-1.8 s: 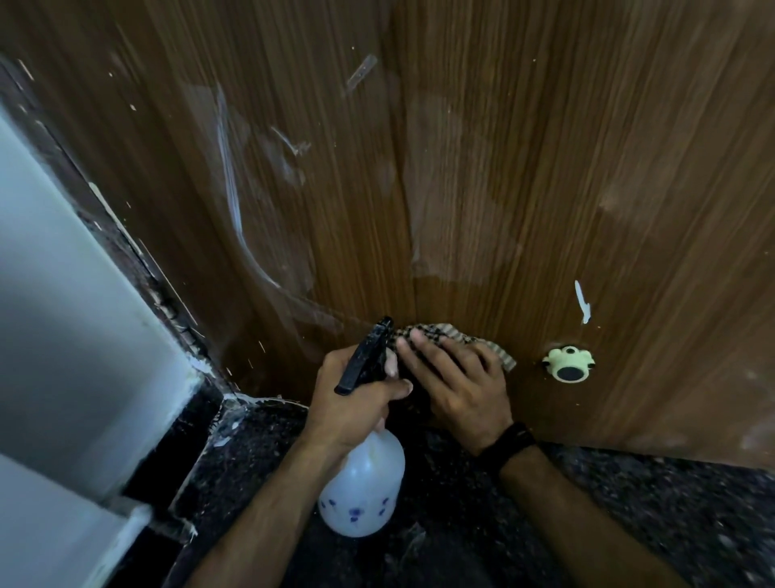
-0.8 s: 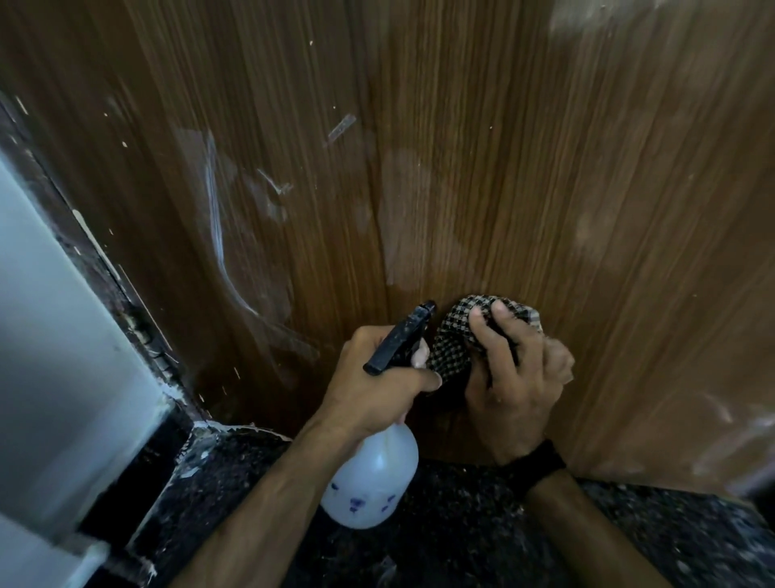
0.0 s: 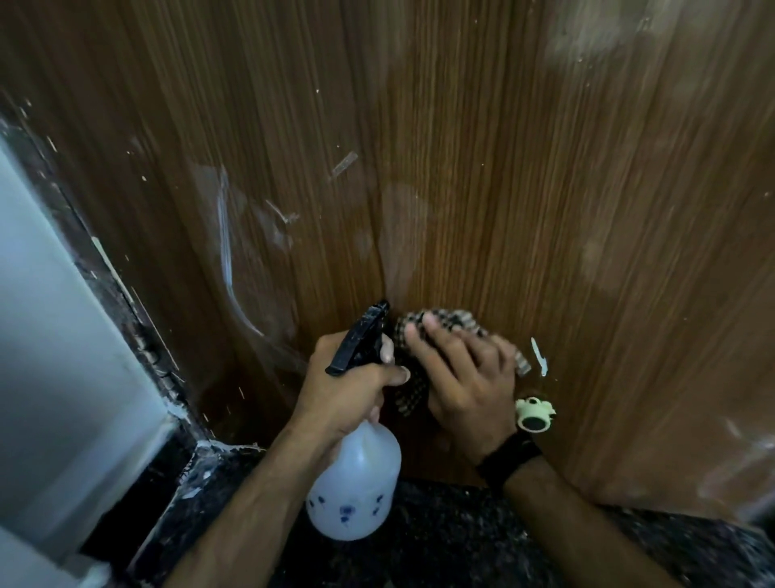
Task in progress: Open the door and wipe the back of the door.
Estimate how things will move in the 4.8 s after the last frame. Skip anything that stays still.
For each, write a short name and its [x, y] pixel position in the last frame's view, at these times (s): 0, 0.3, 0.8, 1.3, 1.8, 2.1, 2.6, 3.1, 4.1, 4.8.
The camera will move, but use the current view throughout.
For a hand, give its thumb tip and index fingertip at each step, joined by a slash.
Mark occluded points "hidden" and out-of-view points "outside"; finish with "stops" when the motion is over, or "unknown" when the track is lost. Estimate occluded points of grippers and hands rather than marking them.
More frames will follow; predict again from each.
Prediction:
white spray bottle with black nozzle: [356, 461] [338, 444] [316, 419] [296, 374] [321, 419] [380, 490] [442, 542] [583, 574] [640, 555] [663, 552]
checkered cleaning cloth: [438, 342] [426, 289] [424, 260] [391, 253] [440, 243] [560, 337] [549, 380] [679, 449] [746, 467] [767, 477]
left hand: [403, 372]/[391, 360] [392, 351]/[381, 338] [382, 325]/[375, 310] [362, 268]/[341, 259] [393, 324]/[382, 305] [455, 402]/[447, 386] [509, 461]/[508, 447] [664, 514]/[668, 498] [729, 527]/[734, 514] [747, 523]/[764, 507]
right hand: [438, 350]/[418, 320] [415, 304]/[402, 268] [409, 279]/[395, 239] [382, 265]/[356, 224] [448, 254]/[433, 205] [579, 344]/[594, 311] [564, 382]/[579, 365] [689, 458]/[712, 455] [755, 468]/[772, 475] outside

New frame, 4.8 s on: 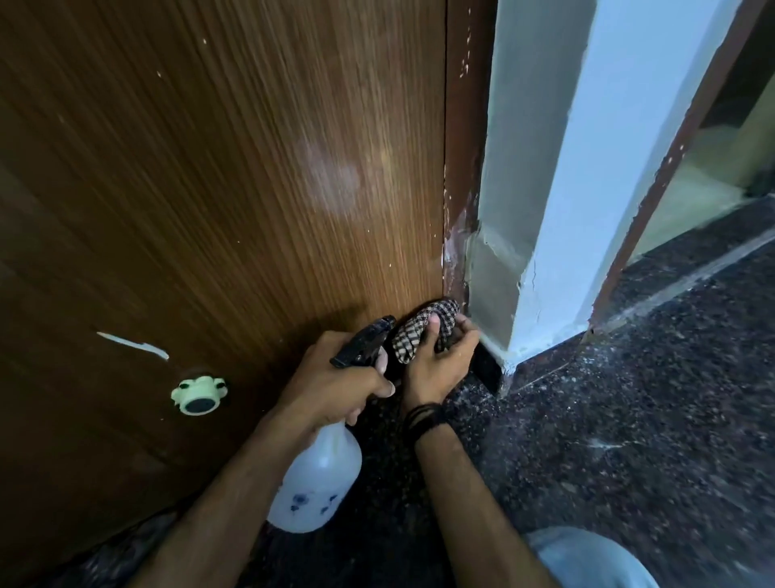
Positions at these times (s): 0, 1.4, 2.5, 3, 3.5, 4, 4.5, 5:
white spray bottle with black nozzle: [321, 461] [322, 475] outside outside outside outside outside outside
checkered cleaning cloth: [426, 326] [402, 310] [290, 389] [230, 430] [152, 438] [137, 434] [124, 457] [27, 440]
left hand: [386, 387]/[385, 371] [388, 403]/[387, 386] [224, 522]/[205, 517] [162, 530]/[139, 528] [109, 558]/[90, 552] [104, 550]/[86, 543] [89, 566]/[67, 562] outside
right hand: [437, 314]/[451, 315] [414, 305]/[428, 312] [303, 387]/[305, 380] [248, 425]/[244, 421] [166, 444]/[172, 437] [144, 439]/[161, 437] [142, 457]/[148, 454] [35, 445]/outside

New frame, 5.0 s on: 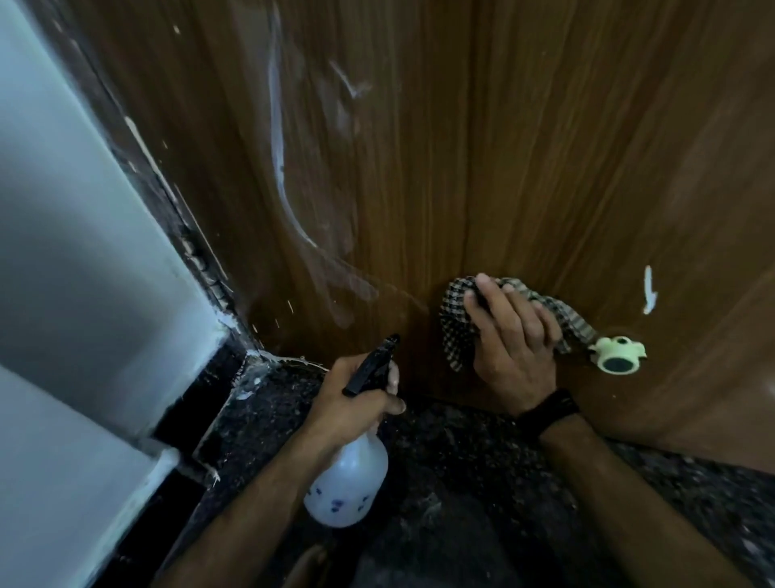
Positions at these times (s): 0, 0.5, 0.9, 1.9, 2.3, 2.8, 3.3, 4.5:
white spray bottle with black nozzle: [350, 464] [361, 443] [316, 465] [326, 457] [304, 459] [286, 473] [273, 493] [229, 482]
checkered cleaning cloth: [496, 312] [451, 285] [411, 310] [414, 291] [375, 307] [372, 309] [382, 318] [323, 324]
left hand: [397, 402]/[394, 387] [394, 372]/[380, 368] [354, 383]/[341, 381] [357, 373]/[339, 369] [331, 376]/[315, 371] [320, 393]/[307, 379] [328, 410]/[311, 382] [273, 399]/[252, 388]
right hand: [488, 316]/[473, 287] [442, 282]/[419, 255] [388, 326]/[375, 318] [393, 306]/[368, 282] [356, 330]/[339, 320] [354, 328]/[333, 308] [366, 335]/[342, 319] [303, 351]/[301, 341]

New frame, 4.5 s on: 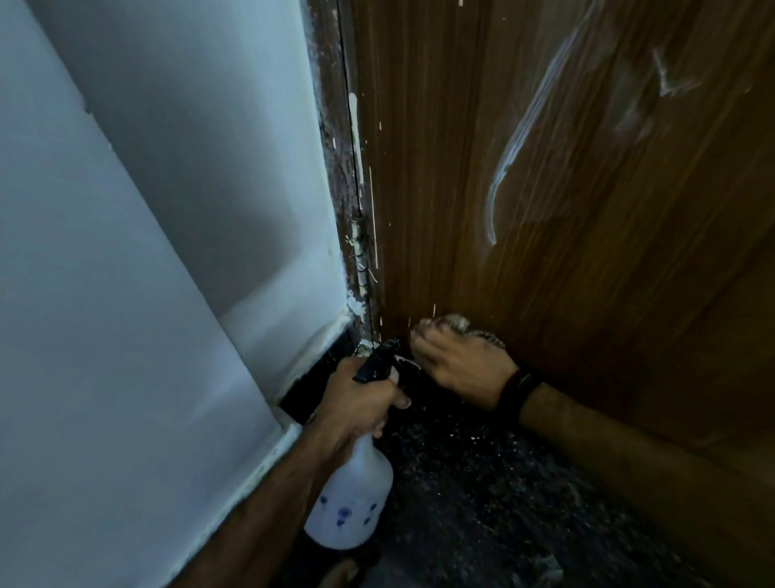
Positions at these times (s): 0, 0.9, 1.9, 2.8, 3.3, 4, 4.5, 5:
white spray bottle with black nozzle: [355, 478] [335, 459] [412, 416] [422, 381] [462, 372] [496, 315] [390, 210] [356, 115]
checkered cleaning cloth: [457, 333] [411, 297] [553, 278] [533, 198] [593, 182] [635, 22] outside outside
left hand: [404, 402]/[389, 387] [378, 382]/[365, 367] [479, 334]/[468, 319] [492, 292]/[485, 266] [542, 269]/[540, 238] [600, 159]/[588, 117] [503, 19]/outside outside
right hand: [435, 358]/[426, 345] [390, 318]/[385, 305] [570, 286]/[541, 248] [502, 218]/[493, 179] [607, 191]/[572, 146] [604, 58]/outside outside outside

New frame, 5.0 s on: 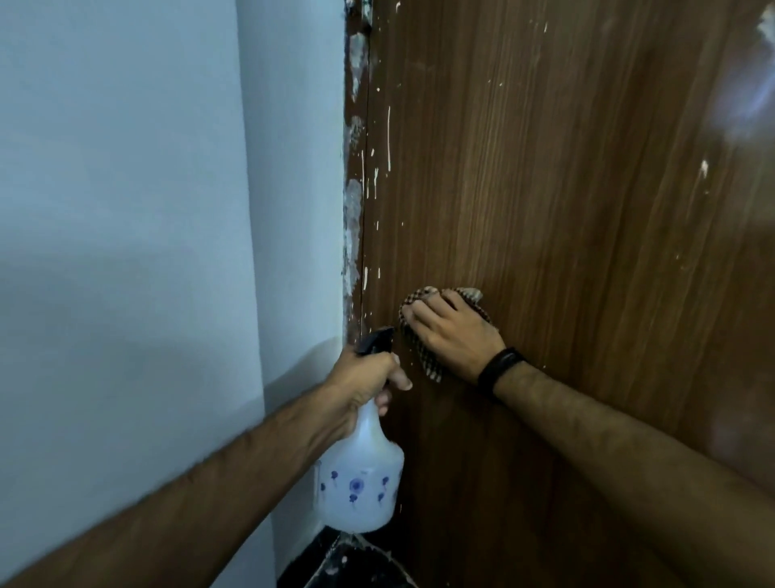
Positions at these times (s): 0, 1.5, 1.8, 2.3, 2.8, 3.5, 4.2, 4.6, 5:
white spray bottle with black nozzle: [362, 458] [296, 472] [307, 477] [302, 493] [320, 550] [371, 481] [535, 414] [608, 379] [710, 392]
checkered cleaning cloth: [432, 320] [397, 349] [386, 296] [399, 440] [390, 495] [473, 416] [699, 294] outside outside
left hand: [404, 388]/[396, 367] [348, 403]/[340, 388] [357, 412]/[353, 395] [351, 451]/[348, 424] [355, 508]/[356, 494] [407, 426]/[406, 406] [604, 348]/[598, 325] [703, 294]/[697, 270] outside
right hand: [430, 326]/[417, 310] [388, 352]/[374, 341] [379, 296]/[367, 284] [388, 448]/[382, 442] [387, 505]/[396, 507] [468, 414]/[451, 393] [692, 295]/[685, 248] [769, 235]/outside outside

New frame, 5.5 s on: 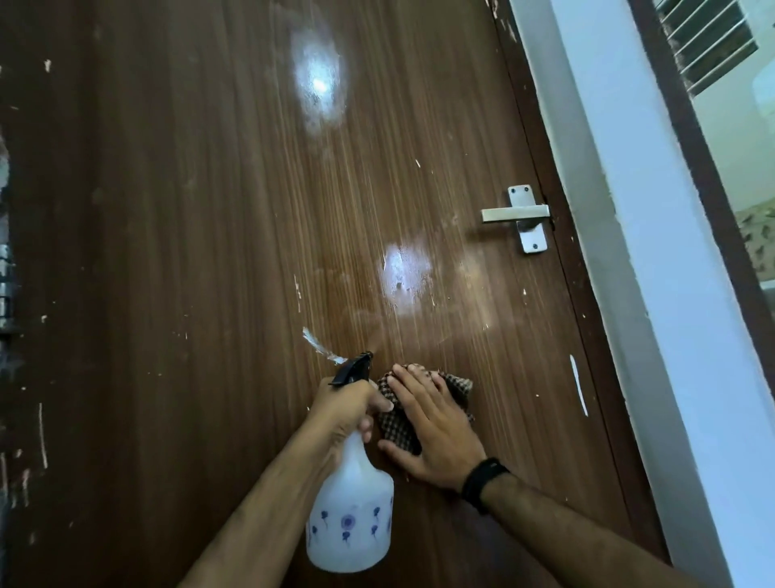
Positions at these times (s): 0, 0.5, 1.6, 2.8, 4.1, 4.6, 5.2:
white spray bottle with black nozzle: [351, 492] [323, 455] [188, 487] [68, 553] outside outside outside
checkered cleaning cloth: [415, 404] [389, 361] [295, 311] [187, 305] [85, 327] [70, 417] [191, 377]
left hand: [386, 406]/[382, 396] [360, 374]/[359, 365] [232, 396]/[225, 385] [122, 446]/[122, 428] [28, 510]/[24, 496] [13, 585]/[6, 563] [157, 528]/[152, 505]
right hand: [381, 440]/[392, 375] [339, 393]/[348, 333] [261, 335]/[273, 287] [149, 333]/[160, 288] [32, 364]/[37, 313] [44, 458]/[24, 412] [170, 418]/[162, 374]

